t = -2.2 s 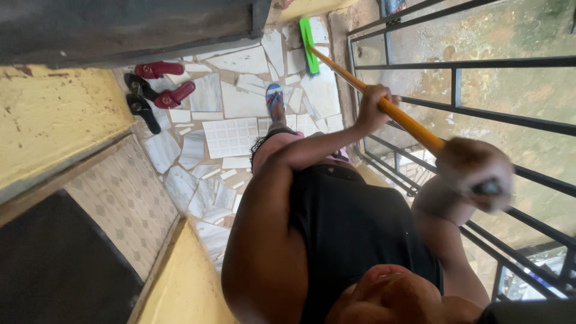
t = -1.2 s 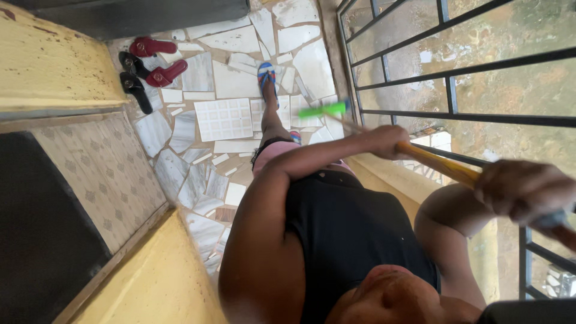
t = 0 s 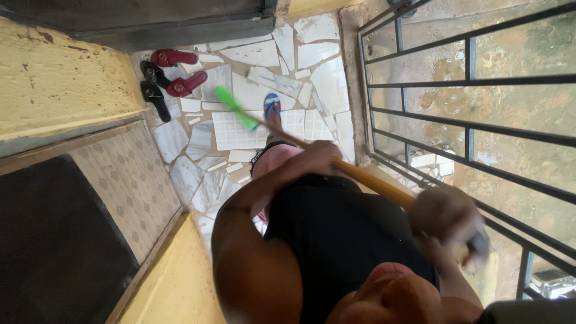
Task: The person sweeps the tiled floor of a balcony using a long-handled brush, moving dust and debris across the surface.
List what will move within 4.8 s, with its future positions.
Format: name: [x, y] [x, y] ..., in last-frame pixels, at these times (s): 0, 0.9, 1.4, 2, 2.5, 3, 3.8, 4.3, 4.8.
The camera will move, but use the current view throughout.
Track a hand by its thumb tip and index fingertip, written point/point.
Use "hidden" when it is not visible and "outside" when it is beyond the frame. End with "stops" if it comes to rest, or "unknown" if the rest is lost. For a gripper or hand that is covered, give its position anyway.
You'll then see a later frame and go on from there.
green broom with long orange handle: [301, 144] [362, 72] [343, 72] [302, 211] [307, 200] [255, 229] [237, 293] outside [237, 316]
left hand: [338, 171]/[336, 164] [390, 113]/[379, 113] [366, 98]/[361, 100] [327, 187]/[322, 189] [342, 166]/[332, 172] [289, 198]/[284, 195] [273, 250]/[270, 251] [246, 303]/[249, 305] [270, 268]/[269, 269]
right hand: [461, 206]/[453, 202] [413, 191]/[416, 184] [389, 154]/[389, 158] [424, 262]/[432, 249] [377, 267]/[385, 268] [314, 293]/[316, 290] outside outside outside

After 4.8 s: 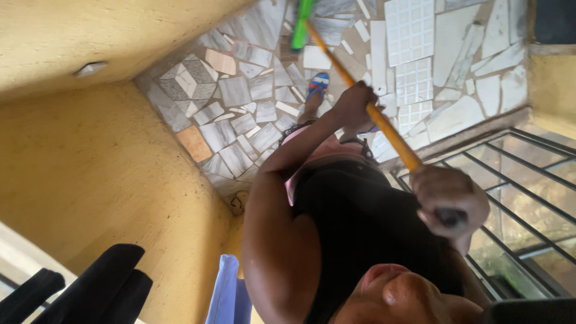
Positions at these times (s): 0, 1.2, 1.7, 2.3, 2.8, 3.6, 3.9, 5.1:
green broom with long orange handle: [351, 83] [425, 76] [415, 51] outside [518, 11] [515, 6] [531, 26] [552, 118]
left hand: [379, 110]/[368, 109] [417, 117]/[414, 112] [420, 81]/[418, 71] [490, 30]/[494, 29] [474, 76]/[477, 72] [463, 58]/[478, 57] [476, 72]/[490, 71] [481, 142]/[484, 140]
right hand: [420, 214]/[430, 211] [465, 196]/[474, 194] [565, 101]/[536, 110] outside/[574, 80] outside [568, 128]/[556, 132] [555, 122]/[555, 127] outside

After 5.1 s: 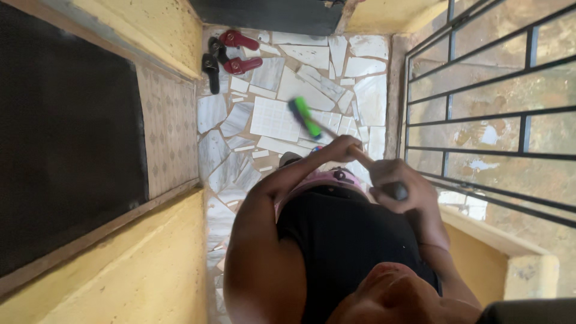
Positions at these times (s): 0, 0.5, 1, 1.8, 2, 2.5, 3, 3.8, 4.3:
green broom with long orange handle: [337, 138] [302, 144] [344, 130] [290, 99] [326, 59] [310, 34] [377, 14] [403, 6] outside
left hand: [357, 156]/[357, 153] [327, 154]/[327, 153] [360, 151]/[367, 143] [316, 121]/[314, 122] [347, 100]/[346, 98] [337, 86]/[337, 84] [382, 68]/[376, 62] [400, 68]/[405, 59] outside
right hand: [376, 183]/[384, 179] [369, 201]/[382, 201] [385, 189]/[390, 181] [360, 109]/[368, 114] [373, 65]/[379, 59] [392, 33]/[394, 38] [332, 50]/[343, 44] [398, 14]/[399, 36] outside

